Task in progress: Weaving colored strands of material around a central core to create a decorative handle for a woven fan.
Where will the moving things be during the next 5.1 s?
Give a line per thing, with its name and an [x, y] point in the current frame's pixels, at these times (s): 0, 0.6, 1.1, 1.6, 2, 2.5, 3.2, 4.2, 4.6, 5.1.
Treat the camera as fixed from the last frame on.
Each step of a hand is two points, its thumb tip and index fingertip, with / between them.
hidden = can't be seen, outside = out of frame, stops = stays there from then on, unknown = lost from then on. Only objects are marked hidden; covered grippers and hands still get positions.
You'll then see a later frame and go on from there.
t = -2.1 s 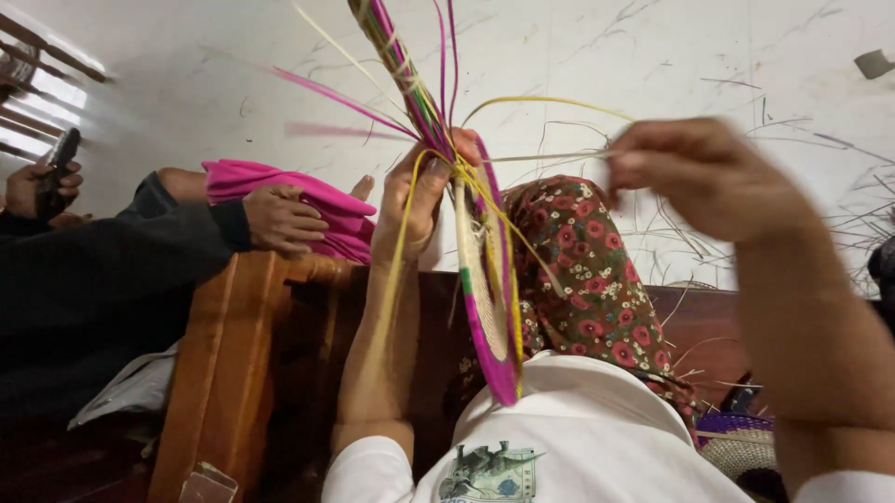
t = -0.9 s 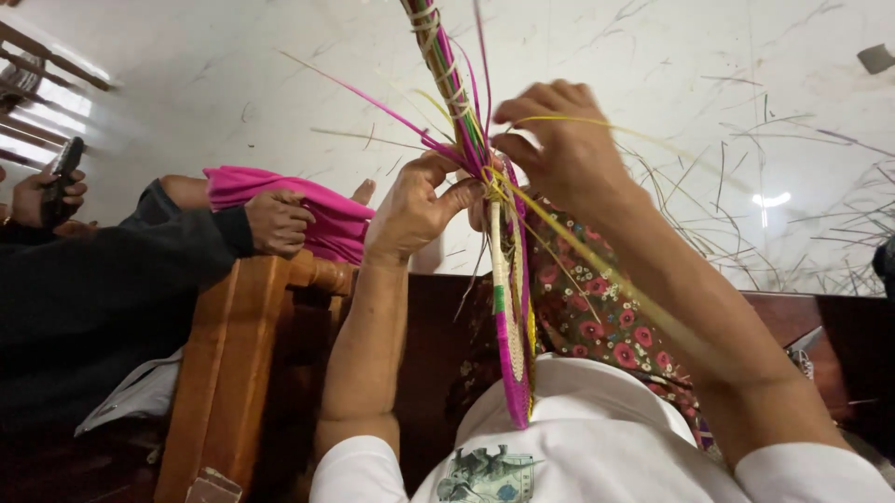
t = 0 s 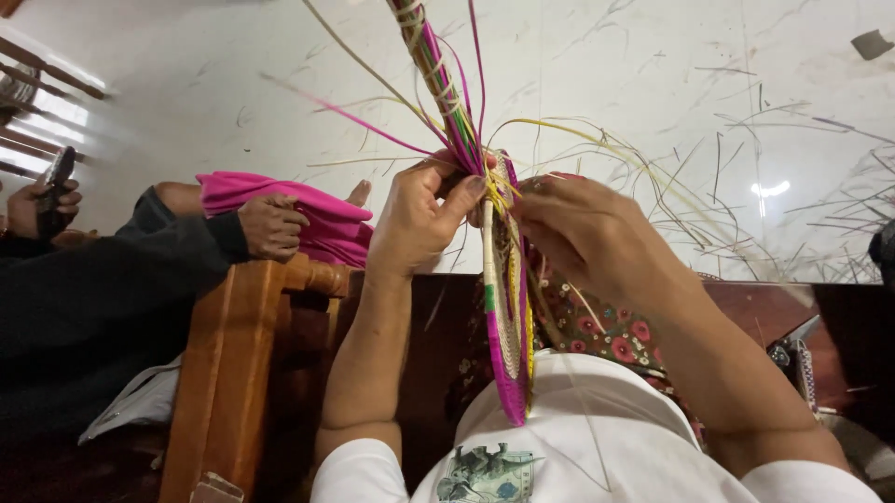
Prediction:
woven straw fan with colored strand handle: [501, 251] [498, 250] [488, 264] [491, 266] [495, 274] [491, 267] [485, 272] [501, 243] [517, 271] [511, 272]
left hand: [484, 180]/[495, 164] [474, 173]/[481, 180] [458, 211]/[457, 134] [461, 221]/[474, 204] [474, 224]/[495, 200] [457, 219]/[466, 196] [475, 207]/[464, 228] [472, 176]/[486, 176] [513, 204]/[508, 224] [496, 209]/[484, 231]
right hand: [522, 227]/[511, 203] [495, 154]/[471, 126] [498, 189]/[474, 148] [499, 210]/[497, 200] [468, 157]/[467, 149] [442, 208]/[442, 185] [502, 242]/[487, 209] [525, 186]/[524, 176] [559, 210]/[540, 190] [516, 222]/[501, 218]

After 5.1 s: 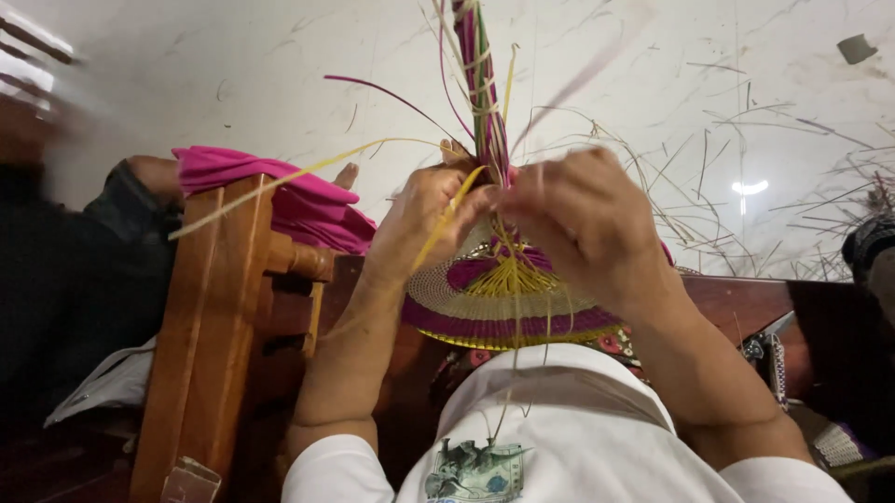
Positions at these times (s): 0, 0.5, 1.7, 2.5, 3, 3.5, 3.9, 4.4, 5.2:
left hand: [493, 193]/[479, 215] [493, 195]/[515, 186] [465, 188]/[487, 163] [465, 206]/[482, 172] [472, 193]/[482, 188] [473, 195]/[493, 188] [477, 201]/[476, 217] [482, 217]/[482, 207] [456, 206]/[451, 218]
right hand: [515, 206]/[499, 202] [538, 243]/[523, 227] [528, 330]/[522, 269] [497, 149]/[498, 145] [489, 179]/[477, 153] [510, 251]/[512, 259] [520, 223]/[505, 213] [477, 171]/[480, 184] [462, 198]/[471, 190]

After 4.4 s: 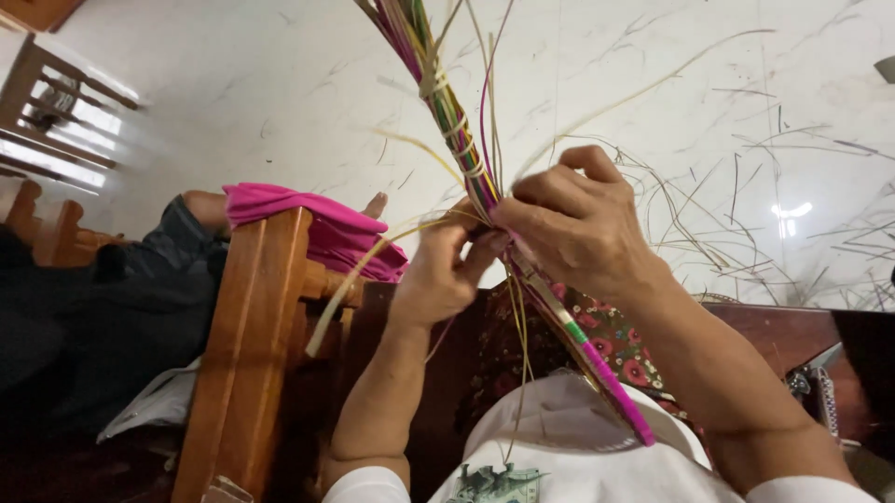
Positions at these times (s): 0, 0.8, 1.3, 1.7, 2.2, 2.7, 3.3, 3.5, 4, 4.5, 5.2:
woven straw fan with colored strand handle: [531, 279] [515, 279] [503, 271] [513, 287] [516, 290] [517, 290] [509, 294] [513, 296] [519, 297] [510, 291] [513, 291]
left hand: [502, 246]/[502, 236] [477, 235]/[473, 246] [477, 228]/[490, 228] [477, 232]/[490, 234] [479, 234]/[492, 229] [480, 236]/[494, 226] [469, 237]/[487, 229] [469, 237]/[481, 237] [478, 238]/[473, 260] [480, 231]/[463, 271] [478, 244]/[476, 238]
right hand: [496, 204]/[499, 216] [482, 229]/[490, 221] [514, 352]/[496, 333] [494, 247]/[504, 244] [497, 248]/[504, 255] [517, 254]/[514, 245] [498, 247]/[490, 218] [499, 259]/[483, 218] [501, 259]/[480, 209] [491, 240]/[485, 227] [477, 219]/[473, 207]

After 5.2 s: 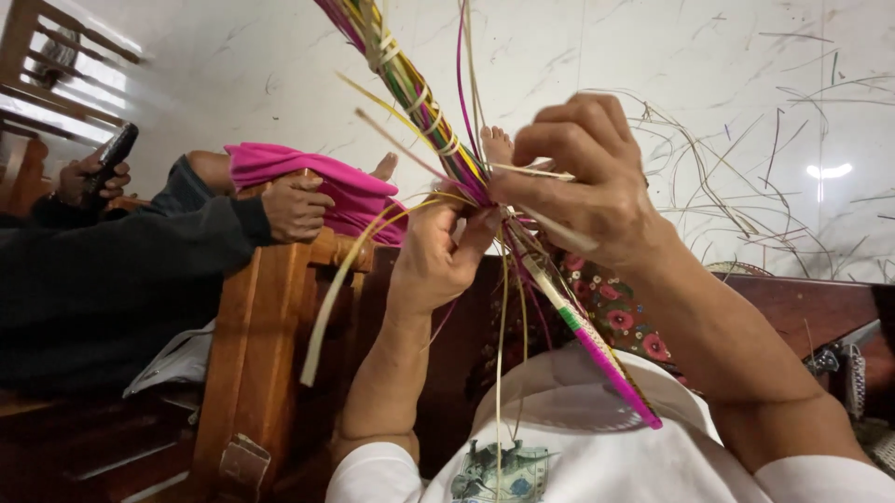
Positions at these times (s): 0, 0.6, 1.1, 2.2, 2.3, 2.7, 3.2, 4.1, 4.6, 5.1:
woven straw fan with colored strand handle: [533, 268] [500, 265] [517, 260] [523, 254] [521, 258] [520, 258] [525, 261] [550, 261] stops
left hand: [495, 215]/[493, 208] [464, 207]/[465, 134] [486, 214]/[502, 167] [494, 188]/[509, 170] [498, 184]/[513, 174] [492, 183]/[514, 166] [509, 189]/[521, 179] [525, 189]/[545, 172] [535, 210]/[520, 209] [525, 206]/[531, 196]
right hand: [496, 189]/[492, 176] [527, 193]/[515, 153] [538, 165]/[544, 168] [485, 170]/[496, 162] [490, 172]/[494, 171] [483, 274]/[489, 270] [515, 221]/[506, 217] [534, 221]/[547, 202] [519, 193]/[535, 179] [519, 210]/[535, 198]

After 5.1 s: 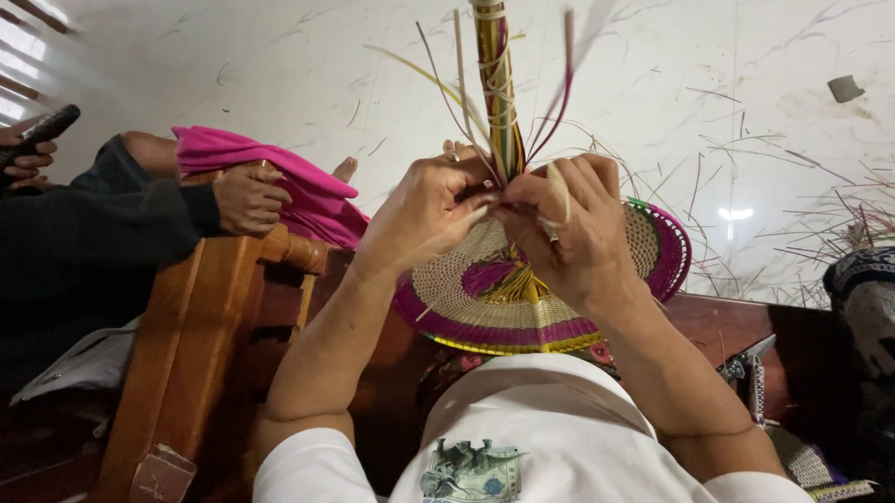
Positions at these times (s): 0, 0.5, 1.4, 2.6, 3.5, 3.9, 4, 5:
woven straw fan with colored strand handle: [520, 263] [519, 262] [528, 260] [548, 274] [543, 264] [553, 262] [558, 260] [533, 254]
left hand: [495, 208]/[501, 199] [505, 200]/[483, 222] [487, 206]/[489, 207] [501, 192]/[505, 176] [516, 207]/[529, 197] [519, 214]/[494, 227] [519, 211]/[525, 207] [497, 194]/[515, 182]
right hand: [496, 204]/[512, 194] [520, 235]/[505, 223] [536, 161]/[532, 147] [585, 217]/[576, 203] [566, 235]/[576, 231] [580, 208]/[558, 203] [583, 175]/[561, 180] [566, 210]/[564, 168]

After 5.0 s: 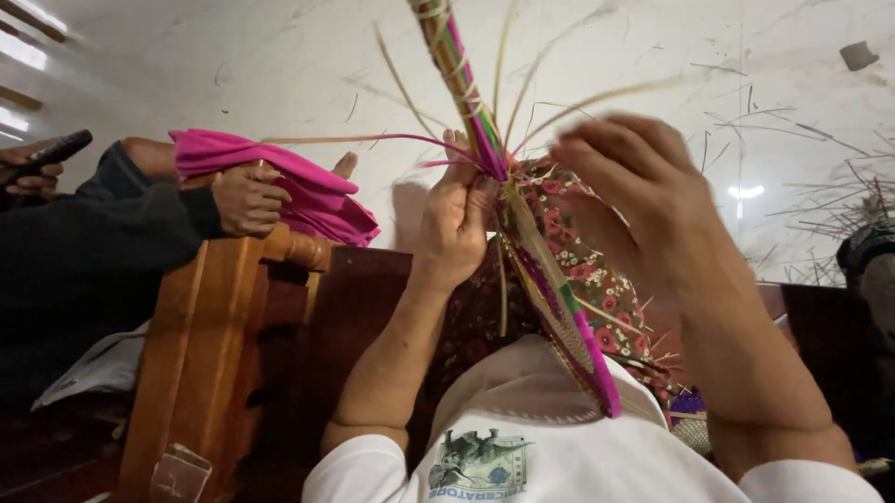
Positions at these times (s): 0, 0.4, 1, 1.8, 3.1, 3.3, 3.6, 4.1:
woven straw fan with colored strand handle: [529, 245] [528, 246] [525, 239] [535, 232] [536, 234] [539, 230] [529, 219] [500, 204]
left hand: [489, 184]/[508, 171] [488, 177]/[502, 144] [486, 169]/[499, 144] [513, 175]/[505, 147] [491, 180]/[492, 189] [510, 180]/[506, 184] [499, 149]/[501, 139] [458, 140]/[468, 133]
right hand: [558, 198]/[554, 155] [538, 187]/[520, 147] [537, 150]/[523, 135] [512, 163]/[508, 136] [539, 183]/[541, 183] [550, 142]/[532, 150] [614, 221]/[564, 200] [667, 247]/[580, 239]

